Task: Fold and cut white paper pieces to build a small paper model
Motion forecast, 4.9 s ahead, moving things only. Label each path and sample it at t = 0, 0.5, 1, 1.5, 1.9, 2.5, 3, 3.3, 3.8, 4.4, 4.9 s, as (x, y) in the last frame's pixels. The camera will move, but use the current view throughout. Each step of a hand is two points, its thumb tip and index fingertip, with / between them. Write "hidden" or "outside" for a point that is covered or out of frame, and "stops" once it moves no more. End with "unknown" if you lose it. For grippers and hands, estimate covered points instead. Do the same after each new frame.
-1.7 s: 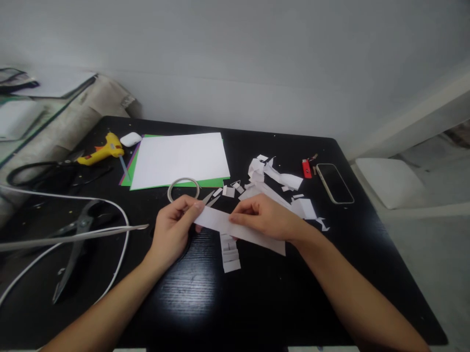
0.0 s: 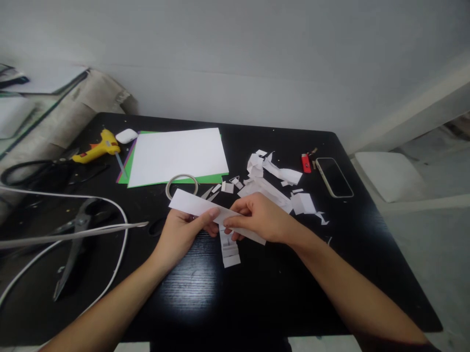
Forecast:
long folded white paper strip: (218, 215) (215, 213) (211, 209) (215, 214) (211, 209) (199, 212) (189, 211) (178, 202) (193, 212) (217, 212) (238, 238)
left hand: (219, 210)/(216, 223) (220, 212)/(213, 229) (215, 209)/(209, 225) (221, 216)/(215, 229) (217, 212)/(209, 227) (210, 213)/(211, 218) (208, 205)/(205, 210) (197, 194)/(191, 198) (210, 206)/(207, 212) (192, 191)/(188, 197) (218, 214)/(215, 220)
right hand: (217, 223)/(225, 227) (217, 223)/(227, 227) (228, 220)/(234, 226) (220, 212)/(224, 219) (223, 208)/(227, 215) (217, 212)/(220, 219) (216, 215)/(218, 222) (231, 210)/(236, 218) (217, 221)/(221, 213) (231, 212)/(236, 223) (229, 226)/(229, 230)

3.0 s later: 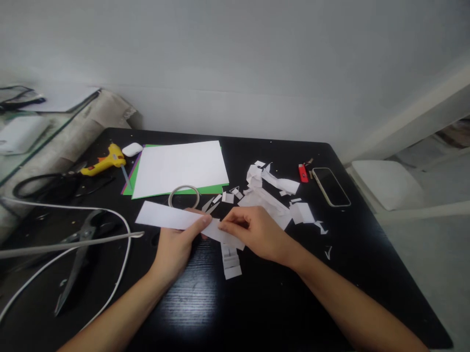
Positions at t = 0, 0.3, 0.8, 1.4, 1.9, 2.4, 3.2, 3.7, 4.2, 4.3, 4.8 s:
long folded white paper strip: (192, 222) (181, 213) (195, 223) (219, 222) (239, 248) (235, 248) (230, 295) stops
left hand: (209, 215)/(207, 220) (199, 205)/(193, 208) (212, 217)/(209, 222) (194, 202)/(190, 208) (219, 225)/(217, 230) (205, 216)/(203, 220) (205, 310)/(211, 289) (227, 325)/(232, 292) (218, 327)/(220, 291) (209, 328)/(211, 291) (200, 322)/(203, 290)
right hand: (217, 226)/(219, 232) (231, 220)/(236, 228) (218, 231)/(222, 224) (231, 222)/(237, 233) (230, 237)/(230, 241) (258, 250)/(262, 262) (259, 318)/(248, 305) (245, 326)/(232, 300) (246, 325)/(234, 300) (245, 324)/(233, 300) (240, 321)/(227, 309)

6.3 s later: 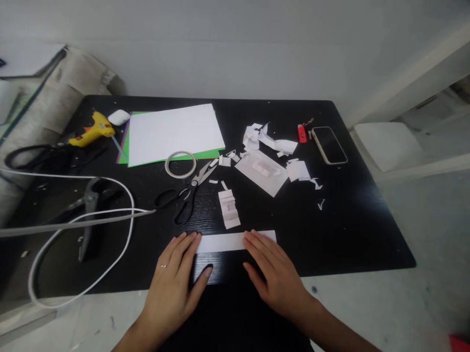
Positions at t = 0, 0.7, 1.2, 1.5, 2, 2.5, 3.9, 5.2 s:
long folded white paper strip: (233, 242) (239, 247) (250, 250) (250, 250) (250, 248) (249, 248) (249, 248) (242, 242)
left hand: (204, 265)/(202, 237) (206, 257)/(214, 238) (145, 281)/(132, 310) (139, 284)/(118, 314) (193, 266)/(207, 245) (192, 261)/(206, 243) (199, 243)/(205, 232) (211, 257)/(222, 244)
right hand: (249, 261)/(242, 240) (254, 259)/(246, 244) (264, 245)/(255, 242) (264, 246)/(254, 242) (264, 246)/(254, 241) (264, 245)/(254, 241) (263, 245)/(254, 242) (229, 263)/(222, 243)

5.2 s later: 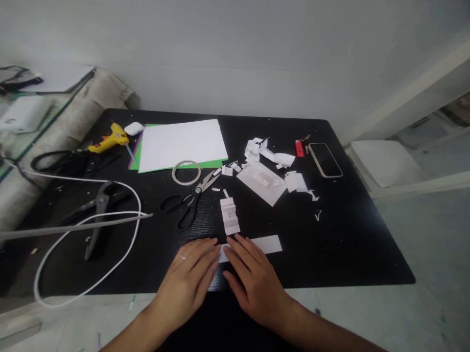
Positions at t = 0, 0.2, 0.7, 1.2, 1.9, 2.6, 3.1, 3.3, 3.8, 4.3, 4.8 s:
long folded white paper strip: (242, 248) (238, 247) (240, 248) (239, 247) (237, 241) (238, 241) (237, 240) (236, 240) (232, 241) (223, 241) (222, 251)
left hand: (210, 262)/(222, 250) (215, 267)/(225, 246) (221, 267)/(227, 245) (229, 261)/(234, 238) (227, 259)/(231, 236) (240, 259)/(243, 235) (222, 256)/(223, 235) (209, 259)/(212, 237) (200, 261)/(200, 240) (199, 253)/(198, 240) (191, 247)/(192, 233)
right hand: (228, 270)/(221, 249) (226, 271)/(218, 248) (252, 268)/(252, 238) (245, 258)/(238, 241) (249, 249)/(247, 232) (271, 242)/(273, 226) (271, 242)/(273, 227) (272, 242)/(273, 227) (271, 234)/(273, 227) (237, 249)/(233, 240) (240, 245)/(235, 248)

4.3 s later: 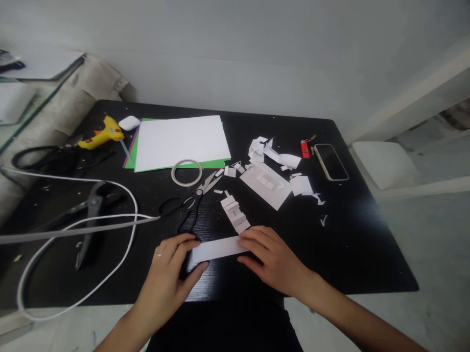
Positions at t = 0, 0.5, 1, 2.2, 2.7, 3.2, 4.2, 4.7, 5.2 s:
long folded white paper strip: (225, 247) (226, 260) (233, 227) (217, 242) (229, 244) (220, 235) (233, 235) (225, 233) (215, 229)
small folded white paper model piece: (235, 214) (235, 214) (235, 214) (261, 185) stops
left hand: (200, 260)/(199, 245) (192, 254)/(193, 240) (207, 195)/(209, 186) (207, 206)/(211, 196) (222, 203)/(221, 188) (231, 192)/(230, 190) (230, 198)/(229, 210) (233, 198)/(228, 212) (236, 202)/(227, 200)
right hand: (241, 256)/(236, 247) (245, 254)/(239, 257) (243, 229)/(243, 230) (256, 190)/(255, 182) (225, 219)/(224, 211) (233, 206)/(236, 199) (238, 197)/(239, 202) (235, 203)/(239, 202) (241, 197)/(237, 204)

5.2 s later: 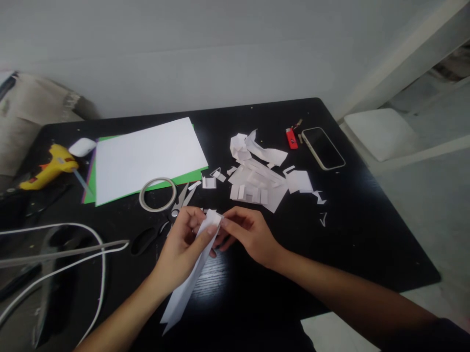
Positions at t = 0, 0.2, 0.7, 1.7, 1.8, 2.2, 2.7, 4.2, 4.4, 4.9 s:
long folded white paper strip: (191, 270) (190, 271) (194, 269) (210, 252) (207, 260) (205, 269) (200, 276) (198, 281) (193, 281) (187, 281)
left hand: (215, 226)/(206, 223) (216, 227)/(206, 218) (221, 230)/(221, 226) (230, 252)/(225, 234) (224, 242)/(225, 232) (224, 236)/(226, 239) (227, 239)/(225, 242) (220, 230)/(222, 236) (217, 228)/(218, 236) (216, 228)/(219, 235)
right hand: (218, 221)/(218, 226) (219, 218)/(219, 226) (220, 218)/(222, 223) (223, 215)/(236, 217) (219, 222)/(233, 221) (220, 223)/(228, 230) (213, 232)/(227, 229) (217, 228)/(220, 226) (217, 230)/(216, 223) (216, 233)/(217, 226)

